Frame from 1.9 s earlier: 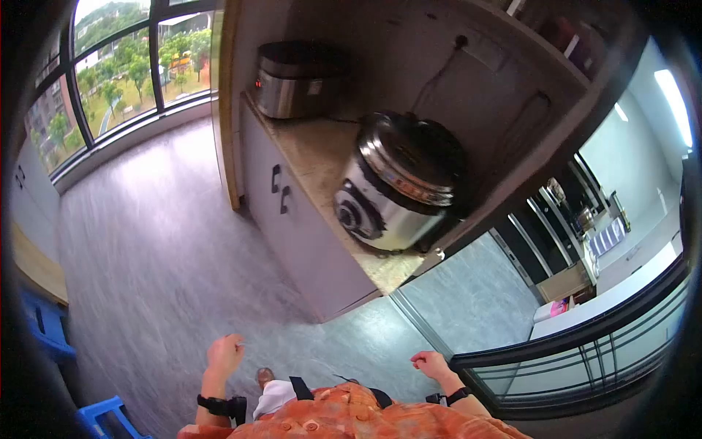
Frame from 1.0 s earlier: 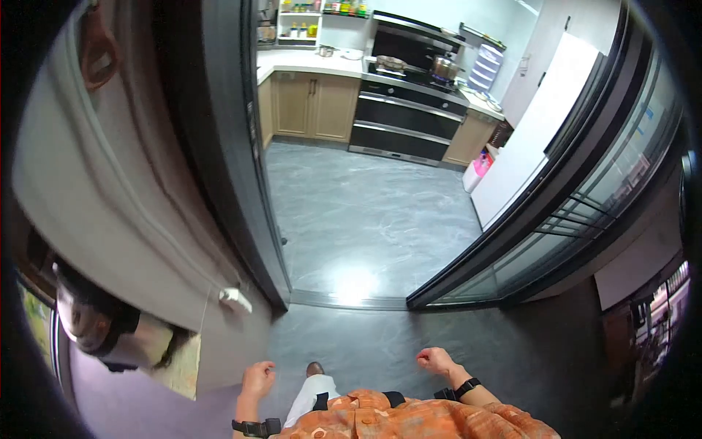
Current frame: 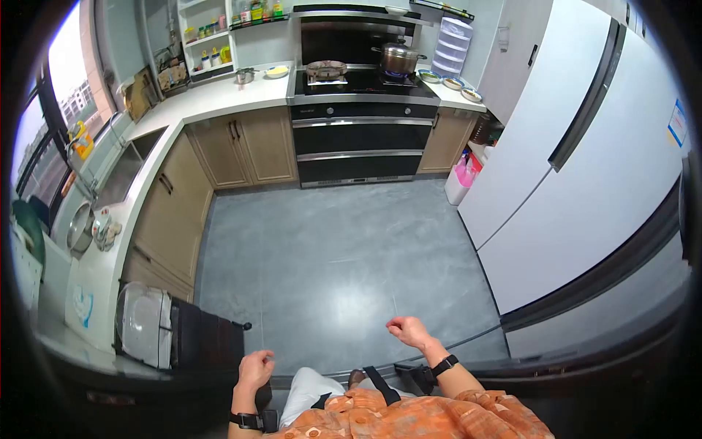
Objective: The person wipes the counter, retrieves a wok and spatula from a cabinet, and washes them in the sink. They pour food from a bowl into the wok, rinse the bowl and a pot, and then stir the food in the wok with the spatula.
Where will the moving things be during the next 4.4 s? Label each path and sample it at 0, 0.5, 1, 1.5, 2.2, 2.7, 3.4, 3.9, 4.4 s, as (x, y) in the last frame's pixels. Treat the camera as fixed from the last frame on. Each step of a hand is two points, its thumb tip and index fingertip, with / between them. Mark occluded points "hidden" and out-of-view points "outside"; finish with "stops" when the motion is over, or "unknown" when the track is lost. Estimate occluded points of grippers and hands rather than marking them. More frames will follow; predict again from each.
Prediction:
left hand: (271, 364)/(270, 356) (280, 243)/(282, 240) (314, 173)/(314, 172) (316, 154)/(315, 154) (334, 130)/(333, 130) (351, 125)/(350, 126) (354, 118)/(353, 119) (353, 139)/(352, 141) (351, 163)/(352, 165)
right hand: (390, 328)/(390, 324) (403, 250)/(403, 249) (405, 181)/(408, 177) (392, 121)/(393, 122) (401, 111)/(409, 117) (403, 112)/(409, 116) (412, 109)/(408, 115) (435, 145)/(436, 150) (435, 144)/(435, 147)

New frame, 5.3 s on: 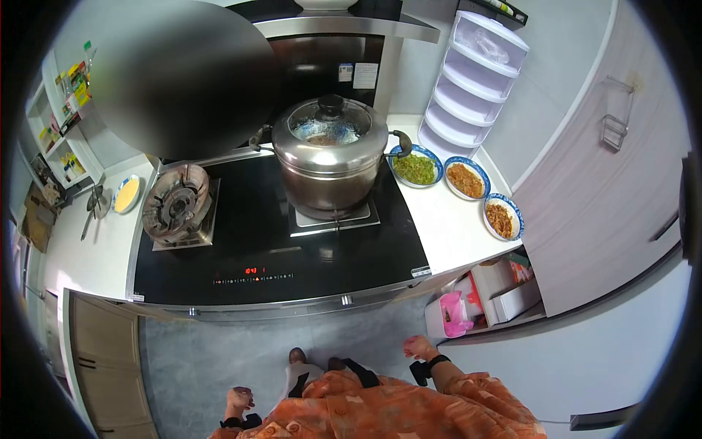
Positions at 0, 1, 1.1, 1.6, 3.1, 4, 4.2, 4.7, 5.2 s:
small steel saucepan: (100, 202) (100, 202) (100, 202) (100, 202) (100, 202) (89, 209) (86, 213) stops
pair of black chopsticks: (97, 201) (97, 201) (97, 201) (97, 201) (99, 199) (82, 212) (80, 218) stops
left hand: (250, 394)/(251, 393) (244, 409)/(248, 408) (243, 415)/(246, 414) (212, 434)/(214, 432) (77, 233)/(83, 232) (72, 238)/(73, 242) (70, 242)/(70, 245) (63, 254)/(70, 251) (81, 278)/(85, 274)
right hand: (404, 345)/(403, 349) (388, 346)/(388, 348) (381, 344)/(381, 345) (293, 352)/(295, 351) (96, 216)/(104, 206) (79, 231)/(84, 223) (77, 237)/(84, 228) (87, 276)/(91, 269) (111, 302)/(116, 297)

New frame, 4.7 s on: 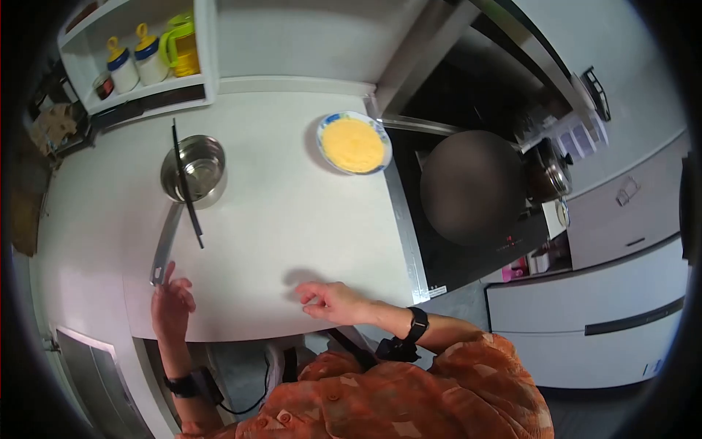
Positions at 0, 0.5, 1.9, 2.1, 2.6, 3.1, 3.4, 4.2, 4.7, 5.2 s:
pale pink dishcloth with blue trim: hidden hidden hidden hidden hidden hidden outside outside outside (259, 429)
left hand: (160, 284)/(173, 264) (307, 324)/(299, 309) outside/(294, 434) outside unknown
right hand: (306, 311)/(297, 290) (410, 321)/(400, 310) (409, 390)/(401, 381) (395, 387)/(385, 380) outside/(299, 438) outside outside outside (291, 422)/(284, 419) (287, 405)/(281, 397)

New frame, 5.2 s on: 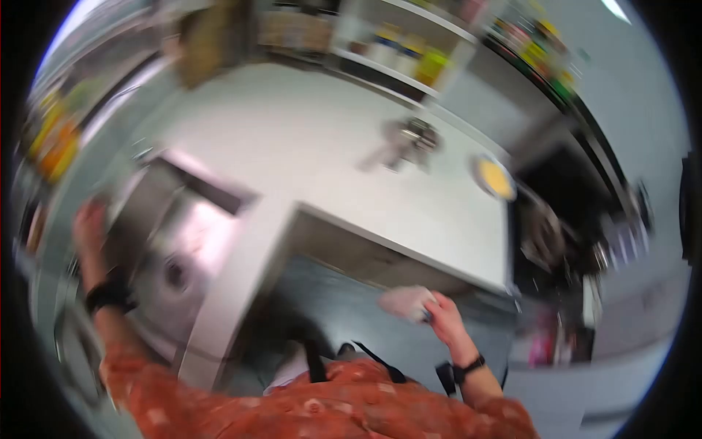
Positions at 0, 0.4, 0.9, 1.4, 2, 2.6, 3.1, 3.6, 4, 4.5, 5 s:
pale pink dishcloth with blue trim: (408, 303) (510, 284) (505, 253) (507, 246) (499, 228) (494, 235) (498, 280) (411, 286) (355, 302) (268, 158) (285, 146)
left hand: (88, 208)/(94, 202) (169, 208)/(167, 196) (345, 266)/(340, 254) (432, 280)/(429, 273) (449, 279)/(442, 274) (462, 294)/(454, 286) (462, 297)/(457, 291) (451, 311)/(451, 288) (393, 312)/(396, 301) (310, 186)/(295, 160) (366, 318)/(361, 308)
right hand: (426, 300)/(420, 296) (522, 287)/(519, 283) (506, 256)/(510, 246) (515, 255)/(516, 243) (510, 236)/(511, 223) (512, 247)/(513, 235) (510, 285)/(512, 274) (458, 291)/(455, 281) (417, 318)/(415, 297) (450, 341)/(445, 334) (480, 363)/(474, 359)

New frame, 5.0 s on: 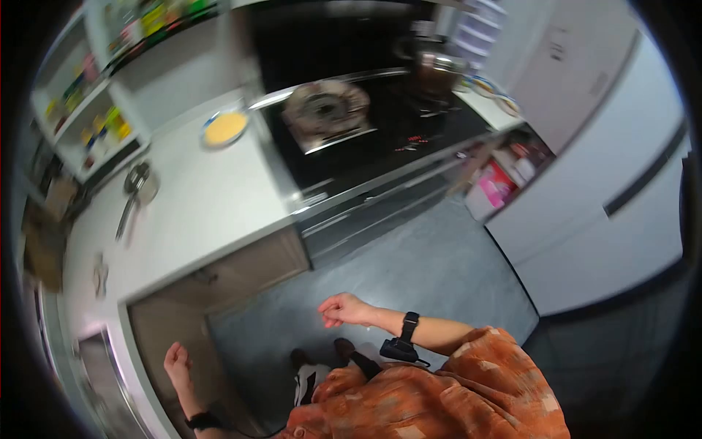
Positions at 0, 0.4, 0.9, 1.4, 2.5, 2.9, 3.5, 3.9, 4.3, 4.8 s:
beige cabinet door with black handle: hidden (195, 426) (201, 427) outside outside stops
beige cabinet door with black handle: hidden (172, 356) (172, 356) (172, 356) (177, 354) (199, 303) (209, 276) (208, 287) (203, 295) (178, 328)
black wok with wooden handle: hidden hidden hidden hidden (210, 425) (210, 425) (207, 428) (214, 425) (232, 414) (299, 408)
metal spatula with wooden handle: hidden hidden hidden hidden hidden hidden (192, 413) (206, 413) (240, 413) (308, 412)
left hand: (180, 349)/(176, 343) (197, 415)/(190, 415) (185, 404)/(181, 406) (224, 413)/(214, 413) outside (217, 397)/(219, 393) (180, 380)/(183, 378) (222, 404)/(223, 405) (285, 418)/(285, 420) (378, 426)/(377, 427)
right hand: (324, 314)/(318, 312) (287, 349)/(284, 349) (253, 378)/(253, 378) (215, 381)/(216, 381) (193, 392)/(195, 387) (232, 316)/(225, 316) (249, 287)/(244, 282) (241, 292)/(238, 290) (233, 304)/(230, 302) (219, 378)/(211, 374)

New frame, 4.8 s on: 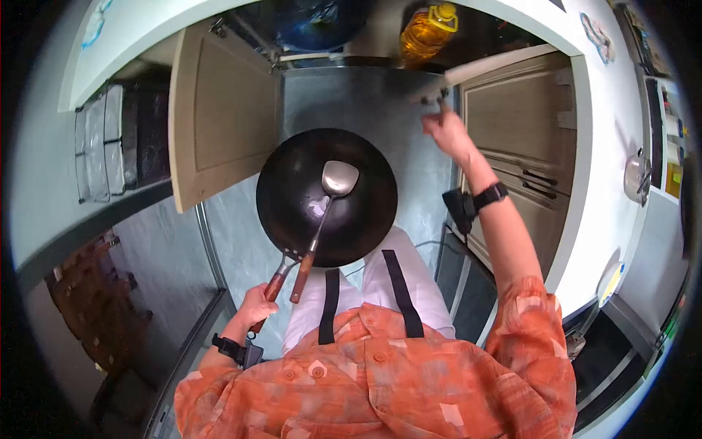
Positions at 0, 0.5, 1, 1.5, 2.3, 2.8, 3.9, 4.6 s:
beige cabinet door with black handle: (222, 112) (222, 112) (226, 83) (310, 41) hidden hidden hidden hidden
beige cabinet door with black handle: (488, 71) (459, 39) (459, 39) (459, 39) hidden hidden hidden hidden
black wok with wooden handle: (327, 198) (275, 231) (243, 247) (245, 207) outside hidden outside outside
metal spatula with wooden handle: (322, 223) (270, 252) (239, 268) (238, 239) outside hidden hidden hidden
left hand: (277, 307)/(272, 299) (253, 328)/(248, 319) (234, 342)/(227, 332) (222, 337)/(215, 327) (104, 191)/(114, 154) outside outside outside
right hand: (427, 123)/(433, 108) (182, 210)/(164, 193) (210, 214)/(209, 206) (409, 147)/(403, 131) unknown

